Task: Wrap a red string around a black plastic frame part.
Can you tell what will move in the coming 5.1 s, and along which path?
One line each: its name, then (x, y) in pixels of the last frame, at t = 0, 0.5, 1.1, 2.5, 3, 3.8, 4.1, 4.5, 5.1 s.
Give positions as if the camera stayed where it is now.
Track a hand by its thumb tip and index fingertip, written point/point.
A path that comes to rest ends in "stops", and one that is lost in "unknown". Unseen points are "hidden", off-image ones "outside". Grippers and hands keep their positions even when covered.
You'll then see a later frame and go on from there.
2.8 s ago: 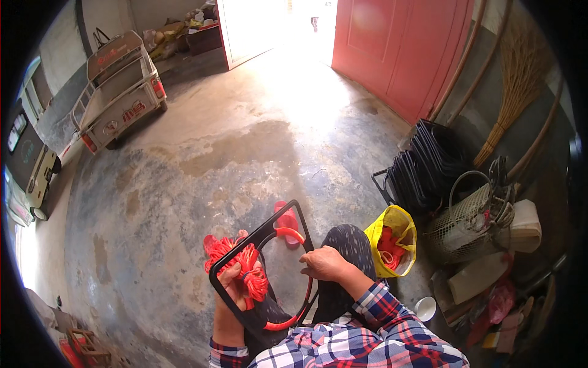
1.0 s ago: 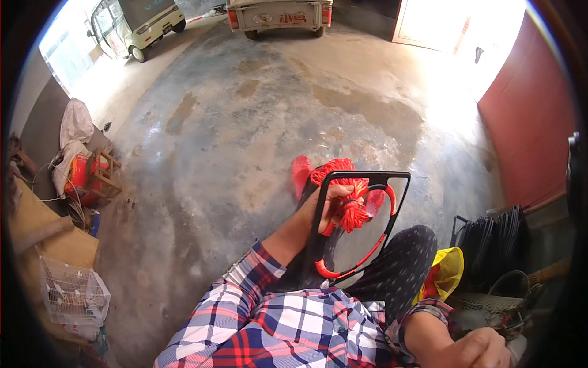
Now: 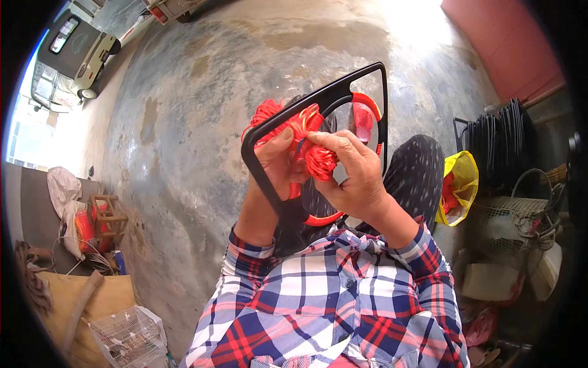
black plastic frame with red-wrapped ring: (323, 149) (315, 153) (328, 151) (333, 155) (348, 156) (305, 110) (272, 54) (310, 141) (312, 150)
bundle of red string: (299, 133) (391, 125) (337, 148) (343, 157) (342, 103) (172, 113) (227, 83) (338, 153) (407, 189)
left hand: (286, 127)/(299, 107) (281, 140)/(300, 115) (296, 143)/(308, 118) (310, 131)/(329, 123) (294, 125)/(343, 125) (175, 124)/(260, 105) (224, 104)/(235, 79) (343, 157)/(347, 147) (341, 169)/(348, 159)
right hand: (321, 173)/(317, 130) (429, 98)/(407, 86) (324, 140)/(321, 125) (363, 137)/(347, 129) (361, 81)/(323, 74) (339, 142)/(323, 143) (372, 169)/(354, 148) (355, 188)/(366, 154) (431, 176)/(415, 175)

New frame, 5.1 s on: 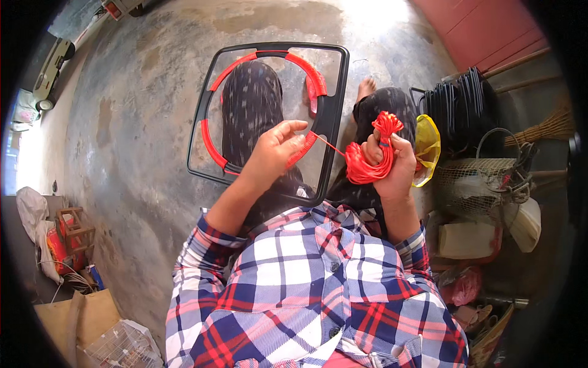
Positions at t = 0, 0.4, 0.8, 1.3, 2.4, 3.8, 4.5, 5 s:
bundle of red string: (375, 153) (373, 160) (374, 161) (410, 150) (314, 109) (380, 149) (359, 170) (378, 183)
left hand: (301, 137)/(307, 127) (310, 138)/(315, 151) (308, 142)/(315, 158) (314, 142)/(316, 159) (315, 153)/(313, 155) (319, 152)/(318, 161) (317, 155)/(323, 148) (314, 155)/(318, 161)
right hand: (399, 138)/(382, 137) (392, 144)/(376, 143) (396, 146)/(382, 143) (436, 151)/(430, 139) (348, 142)/(350, 132) (408, 154)/(397, 142) (348, 165)/(351, 151) (368, 179)/(367, 166)

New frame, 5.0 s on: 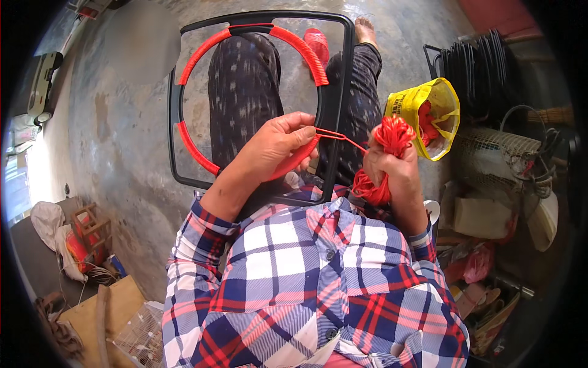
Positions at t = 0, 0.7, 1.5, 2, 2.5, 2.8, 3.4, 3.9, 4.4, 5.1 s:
black plastic frame with red-wrapped ring: (259, 104) (260, 97) (254, 97) (252, 97) (249, 102) (253, 98) (253, 99) (249, 99) stops
bundle of red string: (386, 158) (390, 155) (375, 142) (375, 140) (372, 138) (376, 141) (376, 142) (375, 140) stops
left hand: (311, 127)/(316, 134) (313, 118)/(323, 132) (311, 126)/(311, 139) (304, 128)/(310, 133) (305, 129)/(314, 136) (318, 119)/(318, 133) (305, 106)/(321, 115) (283, 93)/(311, 101) (291, 107)/(307, 111) (309, 122)/(310, 134)
right hand: (375, 153)/(373, 138) (383, 156)/(380, 136) (379, 126)/(371, 117) (379, 124)/(369, 114) (377, 124)/(367, 114) (384, 122)/(374, 114) (385, 121)/(374, 112) (383, 122)/(373, 113) (374, 122)/(364, 111) (374, 121)/(363, 112)

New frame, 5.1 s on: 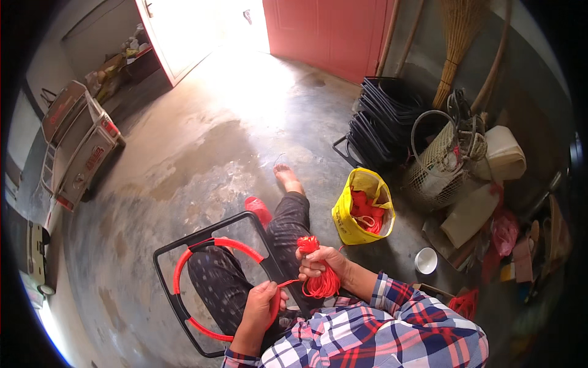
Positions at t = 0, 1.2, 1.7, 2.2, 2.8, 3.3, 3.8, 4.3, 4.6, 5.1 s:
black plastic frame with red-wrapped ring: (225, 285) (222, 293) (222, 296) (228, 293) (232, 297) stops
bundle of red string: (317, 270) (317, 275) (406, 215) (352, 260) (319, 295) (269, 296) (377, 233) (326, 273) (353, 253) (390, 247)
left hand: (273, 284)/(279, 291) (270, 292)/(278, 302) (267, 293)/(275, 302) (273, 288)/(280, 292) (265, 283)/(278, 282) (249, 294)/(258, 290) (252, 287)/(253, 272) (265, 291)/(276, 278) (263, 292)/(274, 283) (254, 293)/(271, 286)
right hand: (311, 259)/(300, 259) (308, 264)/(298, 264) (409, 200)/(404, 204) (356, 256)/(340, 254) (298, 290)/(281, 271) (276, 290)/(262, 282) (388, 210)/(374, 218) (317, 274)/(313, 267) (343, 250)/(345, 251) (383, 225)/(387, 234)

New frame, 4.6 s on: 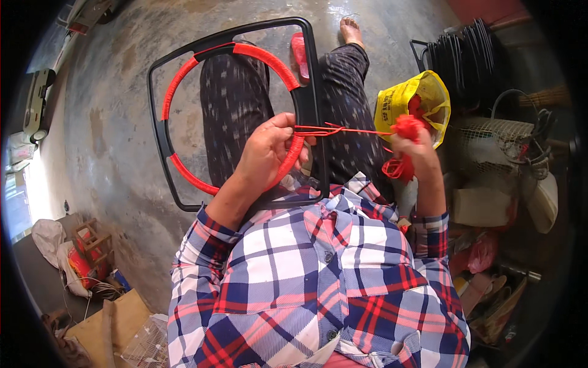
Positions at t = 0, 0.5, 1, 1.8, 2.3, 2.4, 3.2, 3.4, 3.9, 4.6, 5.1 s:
black plastic frame with red-wrapped ring: (238, 116) (237, 119) (239, 132) (254, 124) (255, 124) (256, 125) (256, 124) (254, 125) (253, 127) (256, 119) (251, 120)
bundle of red string: (404, 145) (431, 169) (419, 181) (311, 106) (301, 109) (371, 123) (381, 138) (393, 151) (508, 169) (359, 168) (291, 123)
left hand: (287, 128)/(304, 123) (275, 124)/(300, 125) (291, 143)/(286, 148) (293, 127)/(299, 107) (306, 136)/(318, 126) (306, 133)/(317, 125) (314, 140)/(315, 134) (311, 140)/(313, 136) (292, 117)/(312, 124) (302, 117)/(323, 117) (271, 114)/(279, 117)
right hand: (396, 134)/(397, 138) (439, 143)/(436, 154) (417, 165)/(419, 168) (317, 114)/(317, 99) (348, 142)/(347, 121) (387, 136)/(386, 119) (358, 139)/(362, 133) (373, 150)/(377, 137) (518, 162)/(515, 161) (329, 140)/(324, 110) (322, 121)/(324, 96)

